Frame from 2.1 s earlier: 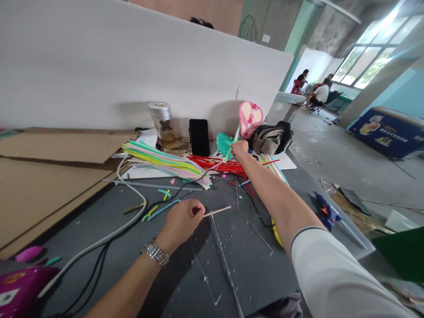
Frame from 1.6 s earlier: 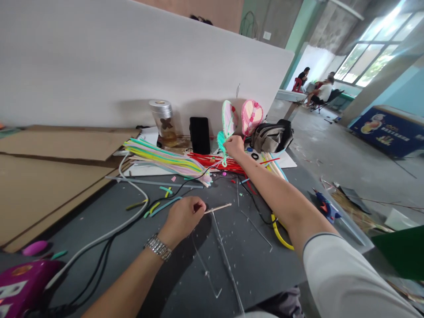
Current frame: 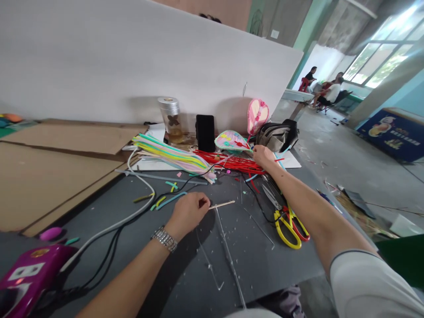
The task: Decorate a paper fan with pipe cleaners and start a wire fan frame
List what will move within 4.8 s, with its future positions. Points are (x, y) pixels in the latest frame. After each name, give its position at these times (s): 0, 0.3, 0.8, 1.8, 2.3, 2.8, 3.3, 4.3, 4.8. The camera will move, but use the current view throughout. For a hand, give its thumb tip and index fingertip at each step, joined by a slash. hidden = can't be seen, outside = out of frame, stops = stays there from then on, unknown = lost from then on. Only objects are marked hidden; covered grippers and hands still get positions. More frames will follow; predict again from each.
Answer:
right hand: (254, 154)/(252, 154) (255, 155)/(252, 154) (246, 175)/(241, 175) (228, 202)/(223, 200) (224, 204)/(222, 199) (225, 203)/(222, 200) (224, 204)/(222, 201) (224, 204)/(220, 205) (225, 203)/(221, 205)

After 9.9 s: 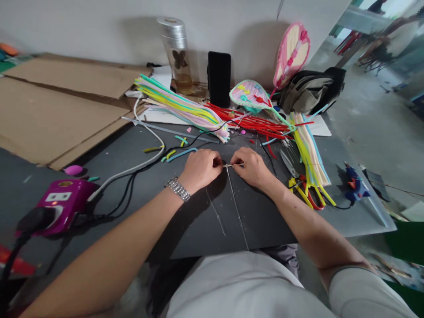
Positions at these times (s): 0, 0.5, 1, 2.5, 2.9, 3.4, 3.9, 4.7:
thin wire fan frame: (234, 195) (234, 196) (234, 194) (236, 203) (235, 201) (233, 202) (227, 204) (225, 202)
thin wooden stick: (227, 165) (227, 166) (227, 165) (217, 159) stops
left hand: (219, 165)/(219, 167) (218, 166)/(219, 167) (219, 166)/(219, 167) (220, 237)/(225, 233) (221, 234)/(225, 232) (220, 232)/(224, 238) (219, 231)/(223, 237) (218, 229)/(222, 233)
right hand: (237, 165)/(233, 167) (237, 164)/(233, 166) (237, 165)/(233, 167) (283, 214)/(277, 208) (284, 211)/(279, 212) (279, 211)/(276, 214) (268, 219)/(263, 223) (249, 220)/(243, 224)

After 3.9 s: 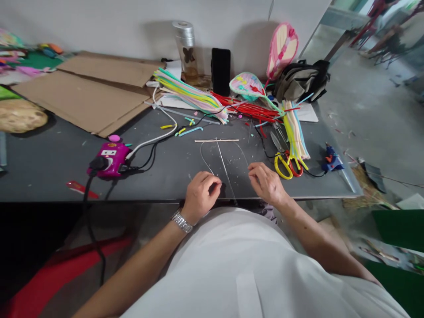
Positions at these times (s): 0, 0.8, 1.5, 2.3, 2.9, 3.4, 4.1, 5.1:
thin wire fan frame: (223, 164) (222, 163) (220, 157) (218, 155) (216, 155) (218, 150) (229, 148) (225, 150)
left hand: (217, 183)/(219, 186) (216, 181)/(219, 184) (215, 174)/(214, 175) (209, 173)/(206, 167) (195, 137)/(197, 138) (202, 126)/(205, 127) (214, 126)/(217, 125) (211, 129)/(214, 129)
right hand: (253, 176)/(250, 179) (239, 176)/(235, 179) (233, 178)/(228, 180) (237, 172)/(234, 172) (215, 144)/(215, 146) (218, 141)/(217, 144) (225, 141)/(225, 141) (223, 146)/(221, 146)

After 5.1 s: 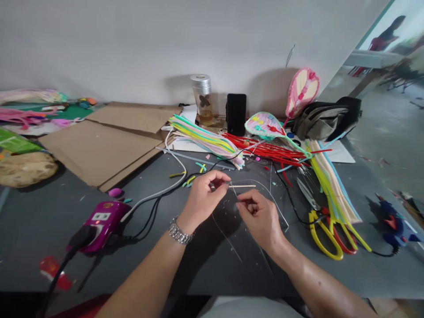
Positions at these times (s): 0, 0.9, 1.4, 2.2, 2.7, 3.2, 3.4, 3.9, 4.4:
left hand: (225, 185)/(230, 184) (225, 186)/(229, 185) (225, 187)/(230, 184) (225, 187)/(231, 187) (226, 187)/(231, 189) (226, 187)/(232, 187) (225, 187)/(229, 185) (225, 186)/(229, 187) (218, 178)/(222, 175)

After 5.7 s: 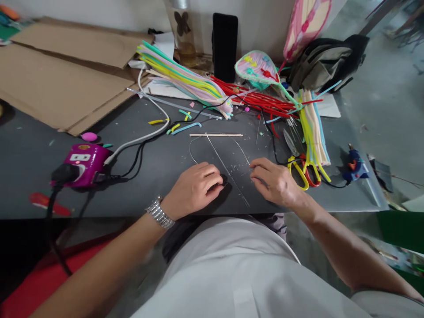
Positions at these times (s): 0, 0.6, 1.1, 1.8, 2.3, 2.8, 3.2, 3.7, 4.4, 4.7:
thin wire fan frame: (221, 162) (225, 160) (225, 159) (230, 156) (232, 144) (228, 147) (228, 148) (224, 151) (219, 147) (216, 150)
left hand: (221, 184)/(220, 188) (212, 189)/(218, 187) (193, 171)/(194, 171) (197, 159)/(189, 150) (225, 164)/(220, 158) (238, 163)/(230, 161) (237, 165)/(230, 162) (231, 165)/(225, 163) (228, 164)/(223, 162) (201, 151)/(196, 143)
right hand: (256, 177)/(250, 180) (246, 178)/(245, 183) (241, 181)/(241, 186) (243, 179)/(242, 178) (242, 179)/(244, 180) (242, 179)/(244, 180) (257, 151)/(259, 151) (244, 157)/(243, 162) (248, 149)/(246, 151) (246, 146)/(246, 149)

